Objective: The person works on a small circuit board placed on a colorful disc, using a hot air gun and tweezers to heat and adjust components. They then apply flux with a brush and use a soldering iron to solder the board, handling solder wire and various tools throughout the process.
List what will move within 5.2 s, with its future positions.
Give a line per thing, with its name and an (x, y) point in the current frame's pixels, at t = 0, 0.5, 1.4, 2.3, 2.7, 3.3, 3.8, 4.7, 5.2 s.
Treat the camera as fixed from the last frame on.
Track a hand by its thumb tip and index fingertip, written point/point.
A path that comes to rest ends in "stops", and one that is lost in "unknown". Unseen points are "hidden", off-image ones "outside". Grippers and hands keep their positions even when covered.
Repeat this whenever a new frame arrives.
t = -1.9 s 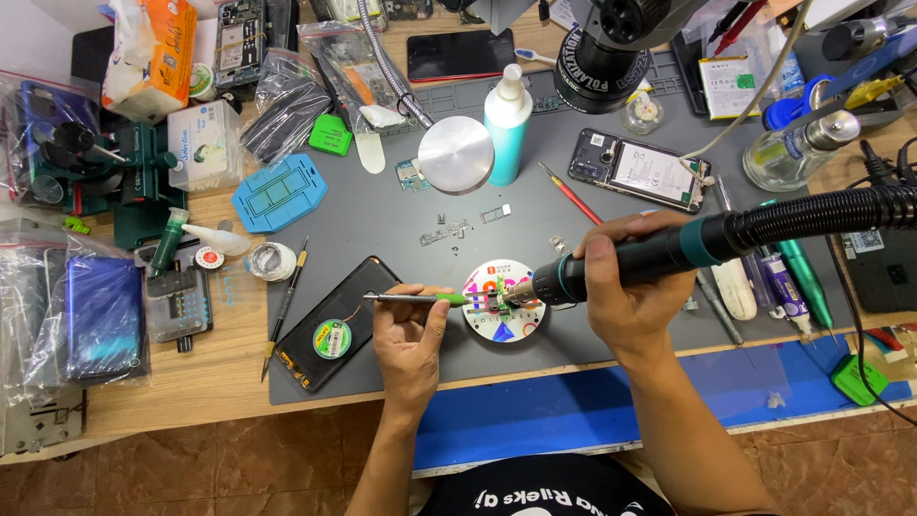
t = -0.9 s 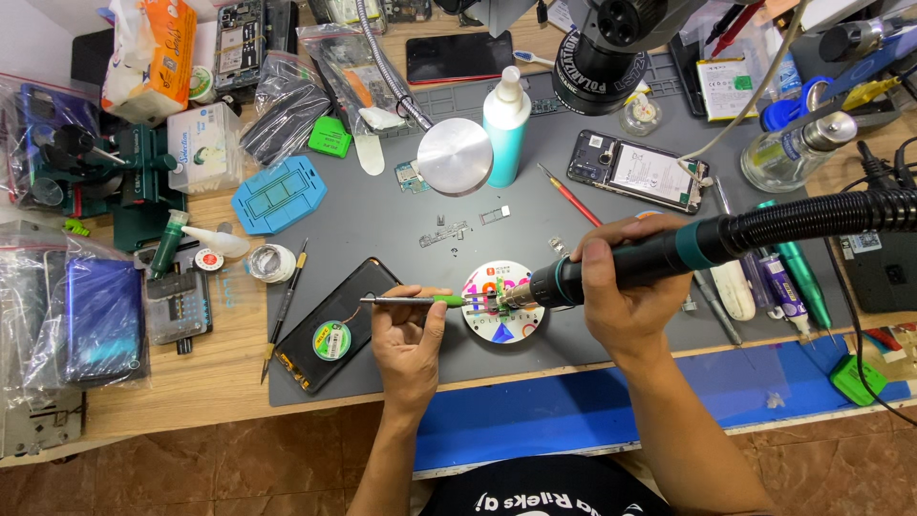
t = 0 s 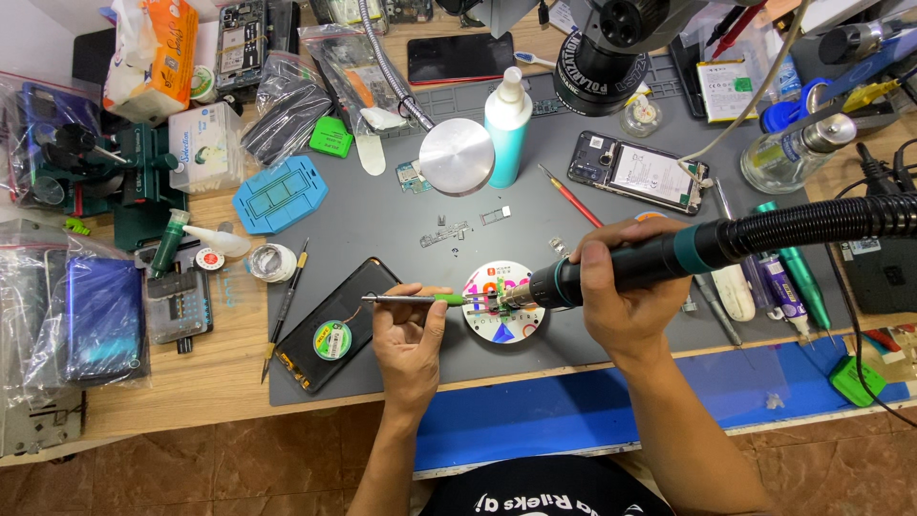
metal precision tool with green grip: (426, 298) (424, 300) (429, 300) (427, 300) (425, 299) (419, 298) (413, 296) (419, 318) (419, 318)
left hand: (443, 302)/(419, 287) (442, 303)/(419, 288) (447, 304)/(424, 289) (447, 307)/(422, 285) (441, 304)/(418, 284) (433, 304)/(406, 270) (425, 303)/(393, 266) (438, 315)/(414, 319) (440, 319)/(416, 306)

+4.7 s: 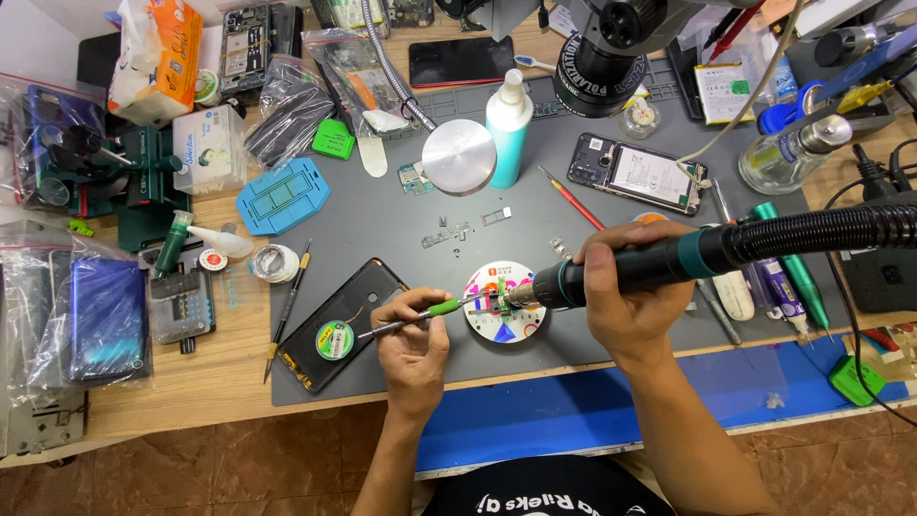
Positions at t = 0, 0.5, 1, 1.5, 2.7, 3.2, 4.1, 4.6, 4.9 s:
left hand: (439, 314)/(415, 318) (441, 318)/(418, 305) (441, 322)/(411, 296) (444, 321)/(417, 296) (449, 326)/(423, 301) stops

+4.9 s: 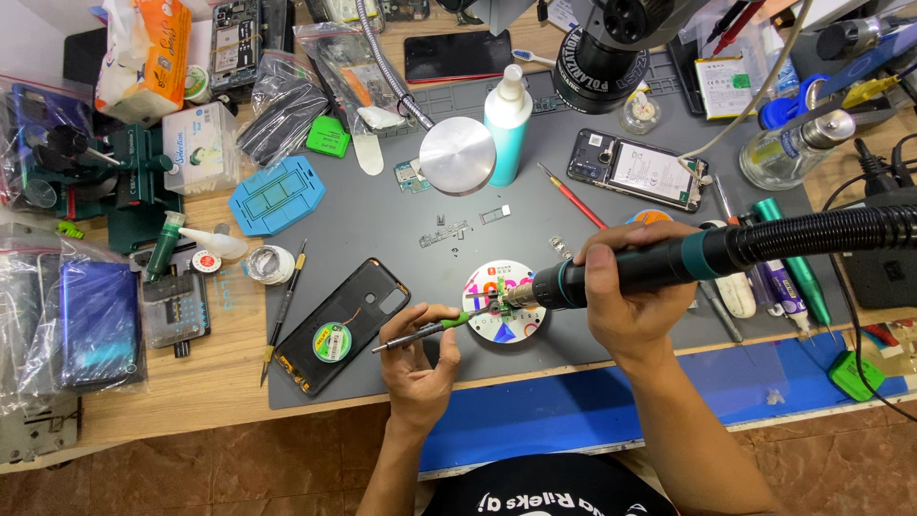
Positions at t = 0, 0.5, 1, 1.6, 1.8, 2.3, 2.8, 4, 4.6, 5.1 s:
black and teal hot air gun: (639, 269) (637, 271) (641, 269) (640, 269) (640, 269) (642, 270) (644, 270) (651, 270) (660, 269) (883, 92)
metal precision tool with green grip: (434, 328) (423, 324) (413, 315) (423, 313) (425, 310) (424, 303) (424, 299) (425, 296) (408, 303) (380, 315)
left hand: (452, 334)/(424, 308) (440, 328)/(410, 304) (434, 322)/(402, 294) (444, 322)/(421, 296) (445, 318)/(422, 294) (442, 310)/(419, 285) (445, 303)/(418, 283) (445, 299)/(419, 285) (425, 301)/(401, 292) (395, 311)/(374, 302)
right hand: (598, 249)/(641, 241) (596, 250)/(638, 241) (598, 247)/(639, 240) (599, 248)/(639, 240) (597, 249)/(639, 240) (601, 248)/(642, 241) (598, 242)/(633, 241) (606, 240)/(643, 238) (615, 239)/(654, 238) unknown

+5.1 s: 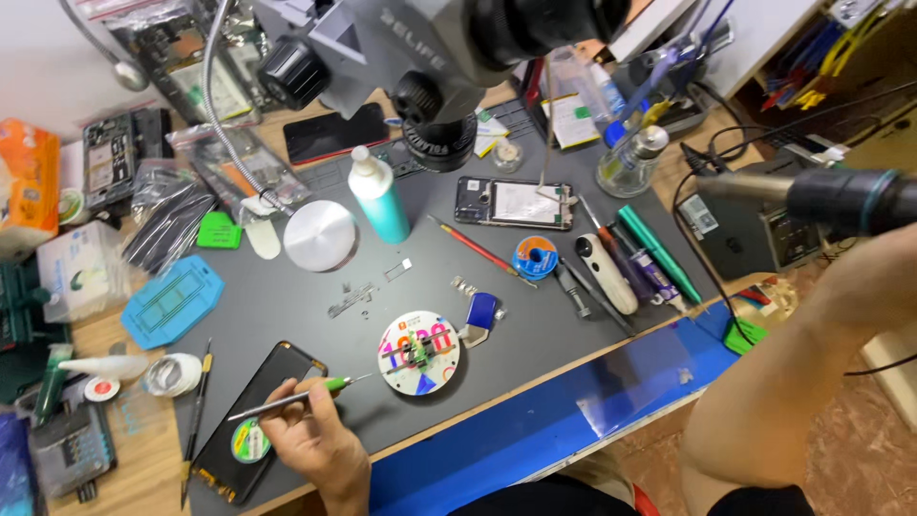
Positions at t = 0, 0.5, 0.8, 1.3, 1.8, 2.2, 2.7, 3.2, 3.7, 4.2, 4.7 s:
black and teal hot air gun: (657, 115) outside (716, 33) (638, 73) (638, 73) hidden hidden hidden hidden hidden hidden
metal precision tool with green grip: (298, 397) (295, 400) (297, 398) (312, 409) (514, 335) (543, 304) (524, 299) (523, 300) (517, 293) stops
left hand: (313, 389)/(290, 385) (309, 392)/(285, 390) (311, 393)/(286, 389) (326, 413)/(310, 407) (487, 397)/(452, 360) (437, 394)/(378, 332) (448, 383)/(371, 335) (448, 384)/(372, 338) (445, 384)/(374, 338) (445, 380)/(378, 338) (455, 376)/(372, 337)

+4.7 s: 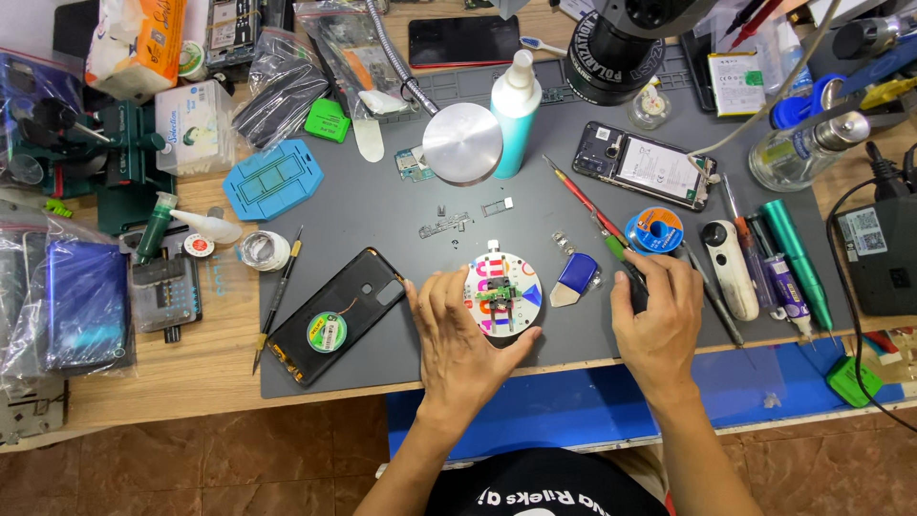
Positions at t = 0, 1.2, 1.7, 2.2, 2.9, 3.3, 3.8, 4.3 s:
small green solder wick spool: (327, 331) (327, 331) (327, 331) (324, 328) (454, 383) (468, 382) (486, 368) (510, 366)
gray-handled brush: (716, 298) (716, 298) (716, 298) (716, 298) (716, 298) (716, 298) (716, 298) (703, 274)
left hand: (534, 332)/(465, 269) (447, 310)/(440, 285) (226, 350)/(225, 336) (338, 326)/(316, 300) (478, 372)/(484, 374) (496, 366)/(497, 370) (512, 352)/(517, 351) (538, 351)/(539, 351)
right hand: (625, 272)/(628, 255) (642, 295)/(636, 283) (652, 286)/(644, 280) (601, 298)/(590, 292) (489, 359)/(491, 361) (528, 338)/(533, 347) (698, 300)/(708, 276) (689, 282)/(704, 277)

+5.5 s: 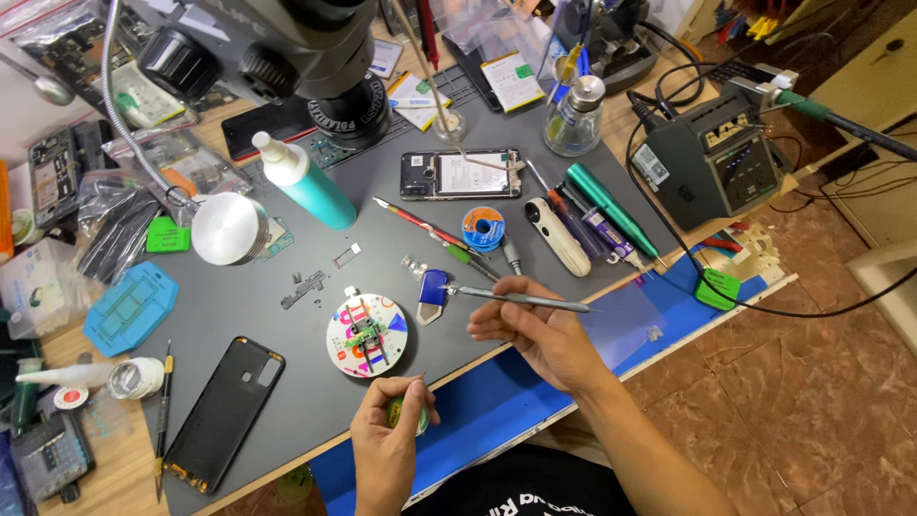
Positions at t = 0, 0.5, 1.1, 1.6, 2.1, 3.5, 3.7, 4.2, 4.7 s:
small green solder wick spool: (405, 416) (398, 404) (402, 393) (428, 350) (433, 351) (433, 351) (439, 344) (418, 374) (413, 374)
gray-handled brush: (524, 300) (528, 306) (534, 242) (522, 252) stops
black and gold craft knife: (163, 419) (163, 419) (163, 419) (163, 419) (163, 419) (421, 308) (527, 297) (489, 342) (463, 332)
left hand: (418, 383)/(425, 388) (405, 374)/(412, 380) (415, 378)/(427, 363) (427, 357)/(413, 340) outside (326, 426)/(323, 409) (413, 379)/(447, 344) (420, 359)/(422, 342) (416, 361)/(418, 342)
right hand: (506, 307)/(492, 295) (507, 306)/(493, 309) (534, 263)/(552, 249) (494, 294)/(489, 286) outside (410, 323)/(404, 301) (516, 307)/(516, 286) (463, 360)/(460, 330) (448, 360)/(429, 331)

